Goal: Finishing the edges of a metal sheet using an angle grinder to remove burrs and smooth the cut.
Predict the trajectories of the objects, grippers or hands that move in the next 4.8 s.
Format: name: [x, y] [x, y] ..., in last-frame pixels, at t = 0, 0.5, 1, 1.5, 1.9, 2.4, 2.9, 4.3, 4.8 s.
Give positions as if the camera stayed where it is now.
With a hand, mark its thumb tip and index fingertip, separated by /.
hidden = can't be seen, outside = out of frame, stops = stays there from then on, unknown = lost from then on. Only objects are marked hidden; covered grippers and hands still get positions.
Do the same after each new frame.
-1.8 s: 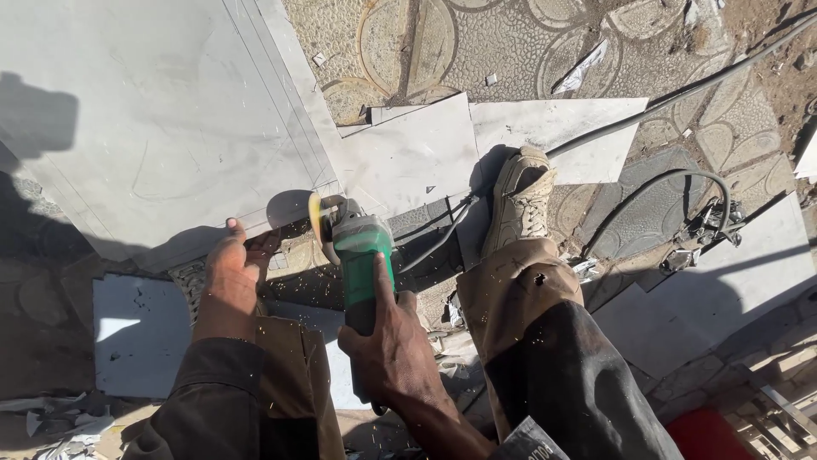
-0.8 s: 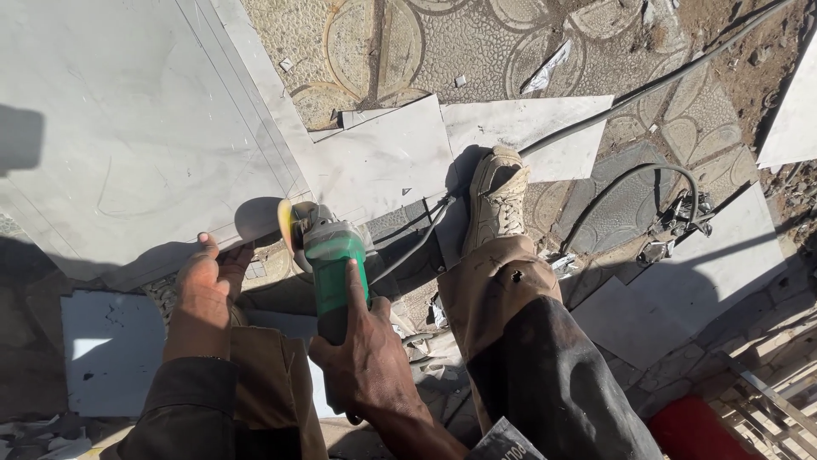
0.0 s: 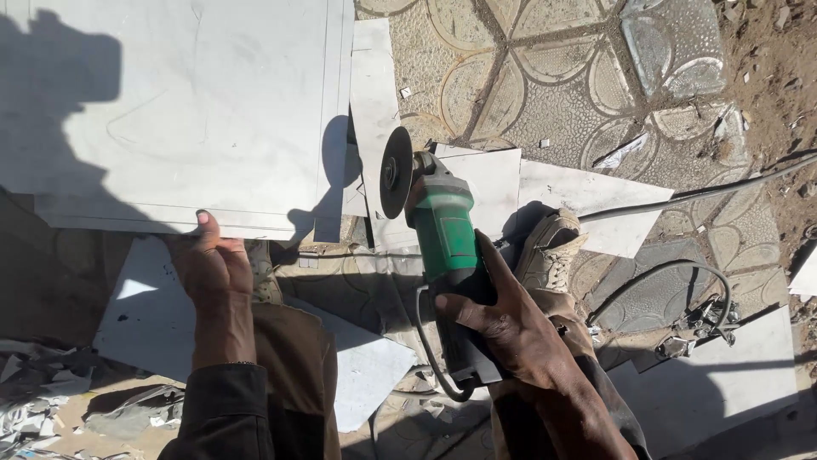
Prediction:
green angle grinder: [449, 249] [389, 291] [363, 304] [361, 301] [359, 301] [360, 299] [362, 297] [367, 291] [372, 288]
metal sheet with notched corners: [185, 83] [288, 64] [332, 96] [328, 93] [330, 90] [325, 92] stops
left hand: [208, 216]/[165, 204] [216, 150]/[203, 116] [251, 166]/[240, 134] [250, 167]/[241, 142] [252, 166]/[224, 140] [250, 169]/[241, 146] [251, 171]/[240, 144] [256, 171]/[242, 176] [256, 173]/[247, 154]
right hand: [441, 301]/[466, 227] [398, 368]/[407, 253] [370, 383]/[363, 291] [366, 380]/[363, 286] [367, 380]/[362, 284] [371, 377]/[365, 282] [371, 372]/[363, 283] [376, 361]/[365, 278] [380, 356]/[370, 273]

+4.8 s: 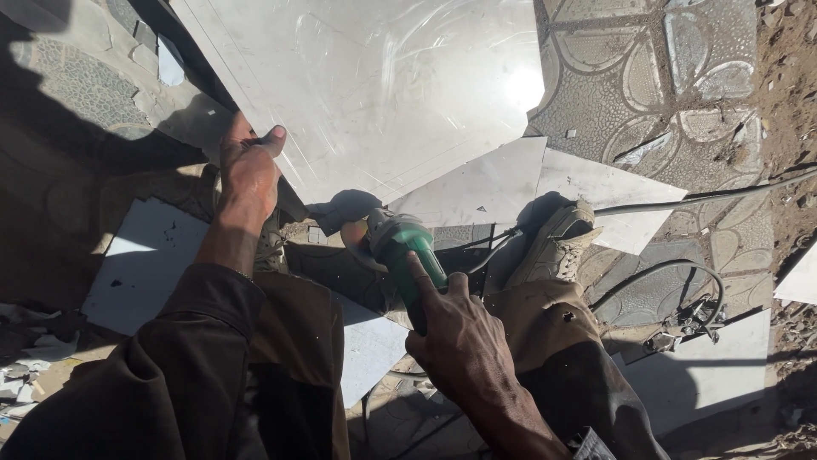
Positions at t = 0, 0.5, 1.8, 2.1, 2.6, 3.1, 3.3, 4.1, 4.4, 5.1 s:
green angle grinder: [411, 263] [403, 263] [418, 260] [417, 261] [425, 290] [423, 287] [421, 284] [428, 278] stops
metal sheet with notched corners: [361, 51] [357, 50] [363, 46] [357, 47] [368, 63] [371, 69] [371, 68] [367, 73] [370, 70] [362, 72]
left hand: [283, 134]/[277, 113] [285, 134]/[277, 117] [287, 140]/[276, 130] [288, 143]/[276, 132] [290, 136]/[273, 122] [289, 125]/[279, 130] [286, 124]/[288, 138] [287, 130]/[266, 136] [291, 132]/[284, 145] [289, 134]/[257, 139]
right hand: [417, 333]/[409, 248] [411, 337]/[406, 250] [431, 333]/[415, 249] [432, 336]/[415, 248] [418, 363]/[431, 274] [419, 355]/[429, 271] [414, 354]/[427, 270] [421, 341]/[431, 264] [420, 340]/[431, 260] [429, 338]/[436, 261]

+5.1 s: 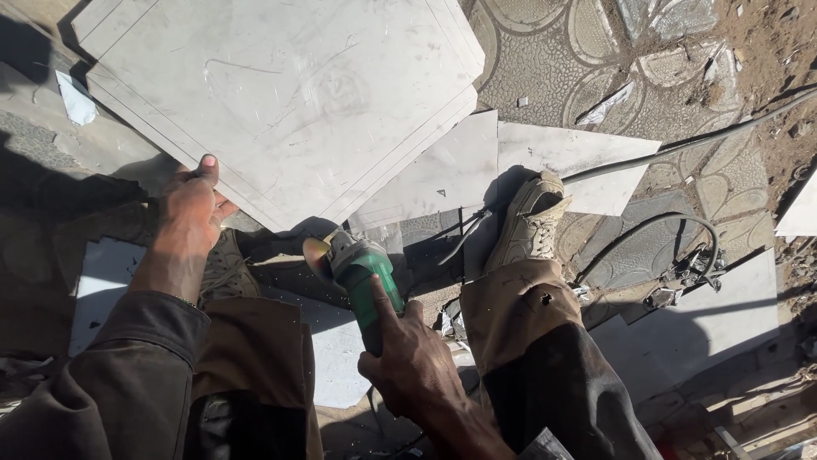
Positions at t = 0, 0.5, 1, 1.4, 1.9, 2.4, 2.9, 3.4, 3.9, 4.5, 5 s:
green angle grinder: [370, 287] [371, 285] [372, 282] [370, 279] [370, 277] [371, 276] [373, 278] [446, 312] [558, 214] [688, 183] [588, 201]
metal sheet with notched corners: [281, 77] [281, 75] [283, 75] [280, 72] [280, 72] [279, 73] [281, 73] [259, 41] outside outside [308, 9]
left hand: [212, 158]/[186, 167] [213, 155]/[205, 160] [211, 154]/[209, 162] [213, 154]/[215, 159] [214, 155]/[209, 160] [214, 158]/[195, 161] [216, 156]/[186, 166] [186, 131]/[165, 129] outside [425, 149]/[410, 144] [326, 159]/[293, 169]
right hand: [370, 356]/[374, 273] [370, 355]/[376, 271] [372, 349]/[376, 268] [372, 348]/[373, 264] [372, 347]/[374, 264] [370, 347]/[373, 265] [375, 351]/[375, 265] [434, 394]/[469, 288] [548, 262]/[577, 205] [696, 227]/[698, 176] [604, 242]/[611, 180]

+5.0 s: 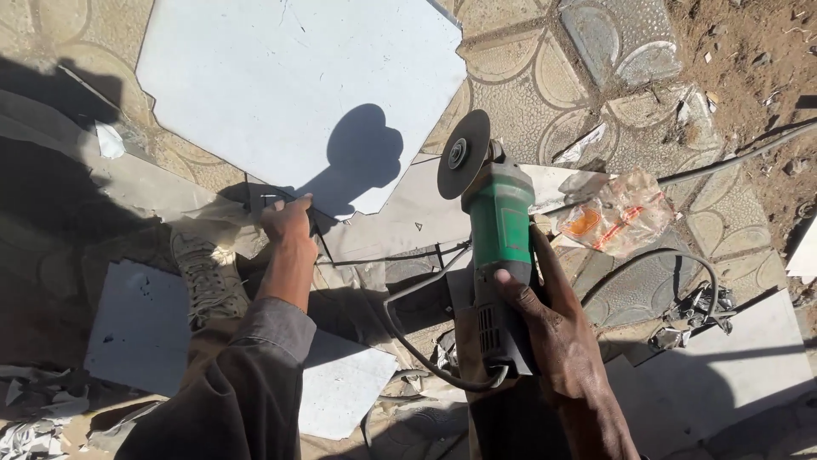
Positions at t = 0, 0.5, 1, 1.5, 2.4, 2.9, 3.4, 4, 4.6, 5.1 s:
green angle grinder: [500, 236] [510, 223] [524, 192] [434, 170] [415, 184] [440, 236] [402, 178] [409, 174] [399, 188] [394, 197]
metal sheet with notched corners: [297, 74] [245, 67] [228, 192] [213, 202] [216, 210] [218, 211] [225, 215] [216, 217] stops
left hand: [310, 197]/[283, 205] [270, 164]/[267, 164] [244, 316]/[253, 304] [244, 332]/[236, 311] [217, 325]/[242, 320] [222, 327]/[234, 316] [234, 325]/[249, 324] [231, 327]/[235, 321] stops
right hand: [502, 272]/[530, 219] [541, 272]/[493, 274] [519, 255]/[515, 210] [432, 240]/[449, 145] [410, 252]/[427, 160] [432, 304]/[460, 219] [403, 242]/[409, 160] [409, 235]/[414, 156] [404, 252]/[403, 175] [405, 265]/[397, 187]

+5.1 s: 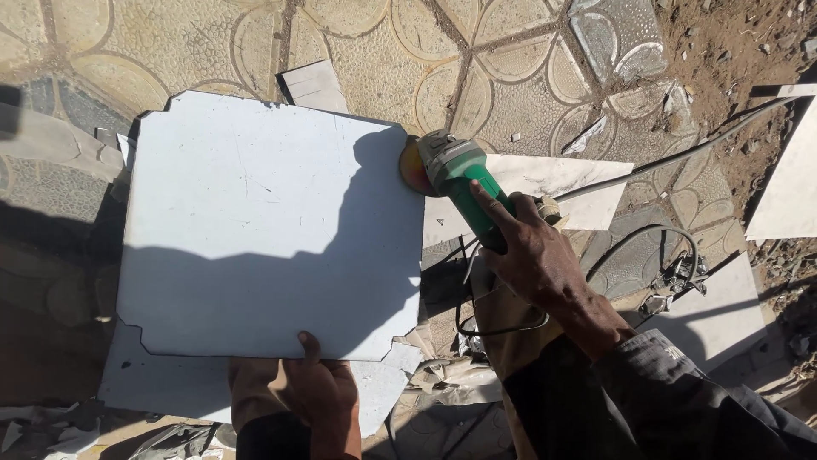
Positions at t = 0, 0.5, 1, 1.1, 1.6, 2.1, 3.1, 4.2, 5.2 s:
green angle grinder: [472, 192] [471, 184] [503, 182] [511, 186] [501, 194] [529, 236] [565, 389] [587, 299] [609, 291]
metal sheet with notched corners: [273, 224] [274, 224] [285, 219] [286, 221] [295, 219] [306, 212] [321, 208] [319, 194] [325, 189]
left hand: [301, 332]/[297, 326] [298, 333]/[296, 327] [314, 327]/[306, 314] [316, 326]/[309, 313] [330, 315]/[332, 301] [341, 309]/[343, 297] [367, 289]/[368, 280] [385, 285]/[391, 285] [388, 285]/[388, 284]
right hand: [485, 254]/[477, 182] [482, 242]/[472, 172] [500, 242]/[517, 165] [507, 247]/[527, 169] [500, 255]/[511, 178] [528, 298]/[540, 219] [578, 451]/[592, 365] [584, 377]/[595, 301] [600, 370]/[621, 288]

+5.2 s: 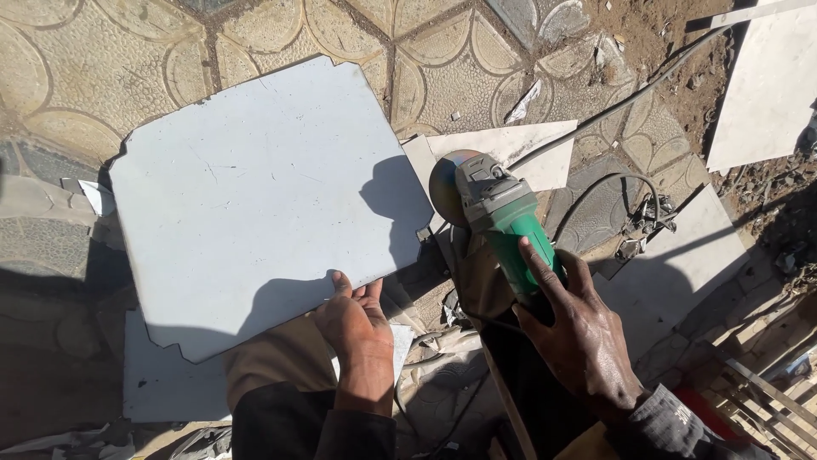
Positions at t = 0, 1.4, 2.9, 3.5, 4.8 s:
green angle grinder: [517, 245] [518, 336] [500, 329] [537, 294] [371, 146]
metal sheet with notched corners: [266, 202] [267, 199] [268, 175] [211, 214] [228, 251]
left hand: [337, 274]/[341, 273] [343, 268]/[346, 299] [209, 260]/[174, 264] [163, 321]/[188, 298] [231, 354]/[241, 333]
right hand: [519, 312]/[525, 240] [502, 408]/[509, 330] [501, 391]/[513, 316] [524, 351]/[544, 259] [388, 196]/[383, 127]

